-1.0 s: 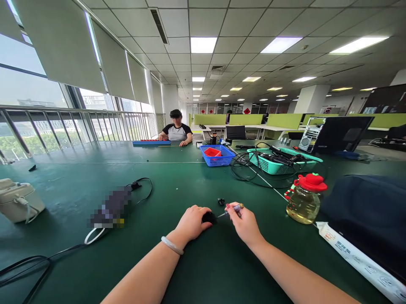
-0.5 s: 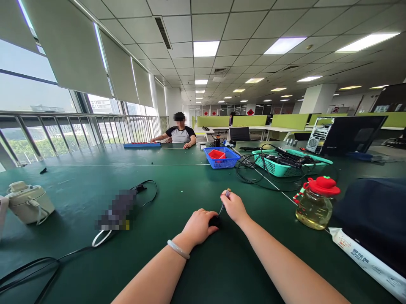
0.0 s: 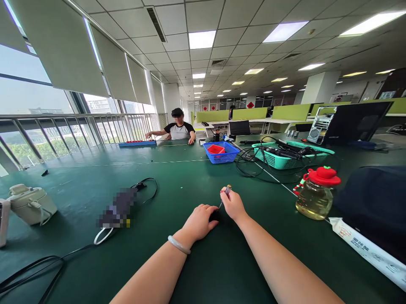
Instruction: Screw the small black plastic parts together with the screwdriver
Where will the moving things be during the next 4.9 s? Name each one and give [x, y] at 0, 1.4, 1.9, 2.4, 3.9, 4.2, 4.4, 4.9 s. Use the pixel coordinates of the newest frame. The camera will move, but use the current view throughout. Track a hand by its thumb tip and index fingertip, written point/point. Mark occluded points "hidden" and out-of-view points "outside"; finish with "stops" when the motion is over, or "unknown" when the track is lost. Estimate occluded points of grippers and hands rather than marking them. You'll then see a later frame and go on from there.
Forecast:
small screwdriver with clear handle: [225, 197] [245, 191] [244, 189] [243, 188] [247, 193] [234, 194] [229, 200] [231, 198]
small black plastic insert: [227, 198] [227, 198] [227, 198] [227, 198] [227, 202] [219, 208] hidden hidden
left hand: [218, 222]/[219, 209] [218, 219]/[221, 209] [212, 212]/[222, 204] [202, 210]/[211, 203] [219, 219]/[219, 213] [218, 217]/[216, 211] [221, 222]/[219, 204] [219, 220]/[216, 211]
right hand: [221, 191]/[224, 199] [247, 182]/[245, 189] [245, 181]/[243, 187] [243, 183]/[240, 188] [251, 187]/[246, 192] [235, 186]/[234, 194] [227, 189]/[228, 197] [231, 187]/[232, 195]

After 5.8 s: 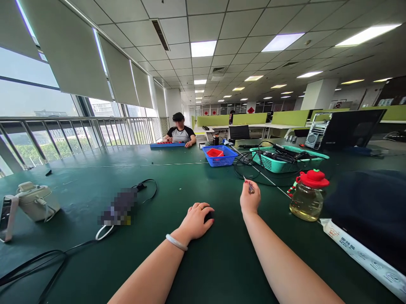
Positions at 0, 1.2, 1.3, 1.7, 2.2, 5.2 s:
small screwdriver with clear handle: [249, 184] [213, 195] [225, 189] [238, 193] [237, 198] [236, 198]
right hand: [247, 182]/[245, 181] [210, 197]/[208, 194] [222, 191]/[222, 188] [233, 185]/[233, 195] [241, 182]/[238, 196] [237, 182]/[236, 197]

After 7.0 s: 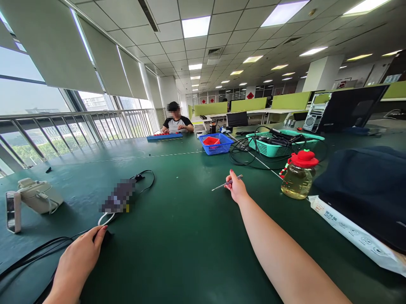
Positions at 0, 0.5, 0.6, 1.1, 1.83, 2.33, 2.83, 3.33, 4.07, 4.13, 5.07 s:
small screwdriver with clear handle: [228, 182] [228, 183] [228, 182] [228, 183] [229, 184] [228, 183] [228, 184] [228, 184] [203, 168] [216, 159] [223, 196]
left hand: [105, 228]/[103, 229] [106, 227]/[105, 225] [105, 227]/[105, 224] [102, 230]/[107, 220] [103, 229]/[108, 224] [102, 229]/[108, 225] [105, 230]/[109, 225] [108, 231]/[112, 227] [82, 246]/[86, 235] [84, 249]/[87, 239] unknown
right hand: [230, 168]/[229, 181] [230, 168]/[229, 181] [229, 168]/[229, 181] [230, 168]/[229, 181] [230, 168]/[229, 181] [230, 168]/[229, 181] [229, 169]/[228, 182] [229, 169]/[228, 181] [203, 168]/[200, 167] [211, 160]/[207, 158] [222, 198]/[218, 196]

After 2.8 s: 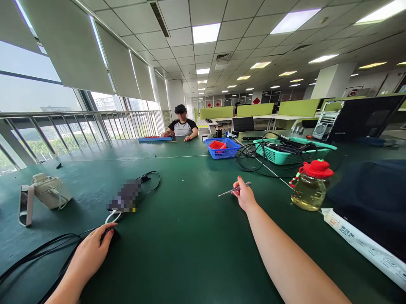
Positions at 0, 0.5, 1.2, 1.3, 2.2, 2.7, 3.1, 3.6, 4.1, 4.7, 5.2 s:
small screwdriver with clear handle: [235, 189] [235, 190] [213, 172] [227, 164] [231, 202] [258, 186] [236, 197] [235, 201] [236, 199] [236, 207] [225, 223]
black plastic housing: [113, 235] [114, 235] [113, 237] [113, 237] [113, 237] [113, 237] [113, 237] [117, 233] [131, 226] [213, 203] [209, 204]
left hand: [111, 228]/[115, 224] [115, 229]/[118, 225] [89, 242]/[93, 232] [90, 246]/[93, 236] unknown
right hand: [237, 174]/[236, 187] [237, 174]/[236, 187] [213, 172]/[209, 171] [222, 164]/[218, 162] [230, 204]/[226, 202] [252, 189]/[251, 183] [235, 201]/[231, 199] [234, 203]/[230, 201] [235, 202]/[231, 200] [231, 205]/[231, 208] [220, 224]/[221, 225]

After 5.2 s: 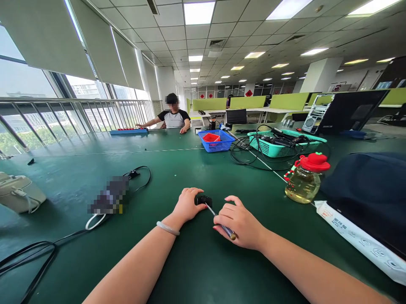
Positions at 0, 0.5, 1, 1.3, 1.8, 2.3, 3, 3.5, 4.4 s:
small screwdriver with clear handle: [221, 222] [220, 222] [216, 224] [217, 225] [225, 206] [222, 215] stops
right hand: [216, 224]/[217, 225] [222, 224]/[218, 227] [221, 233]/[217, 230] [216, 229]/[215, 229] [218, 210]/[216, 207] [218, 217]/[213, 213] [217, 217]/[213, 218] stops

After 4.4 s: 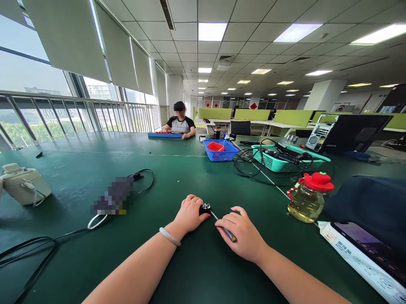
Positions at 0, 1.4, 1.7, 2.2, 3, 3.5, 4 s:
small screwdriver with clear handle: [224, 227] [233, 210] [234, 209] [231, 205] [234, 206] [236, 206] [219, 229]
left hand: [208, 215]/[204, 209] [210, 220]/[209, 212] [212, 224]/[209, 215] [212, 222]/[209, 212] [212, 221]/[211, 212] [211, 219]/[210, 211] [209, 216]/[207, 210]
right hand: [221, 226]/[216, 228] [231, 208]/[229, 208] [234, 203]/[236, 204] [235, 204]/[237, 199] [237, 201]/[240, 198] [239, 199]/[241, 201] [221, 234]/[213, 235]

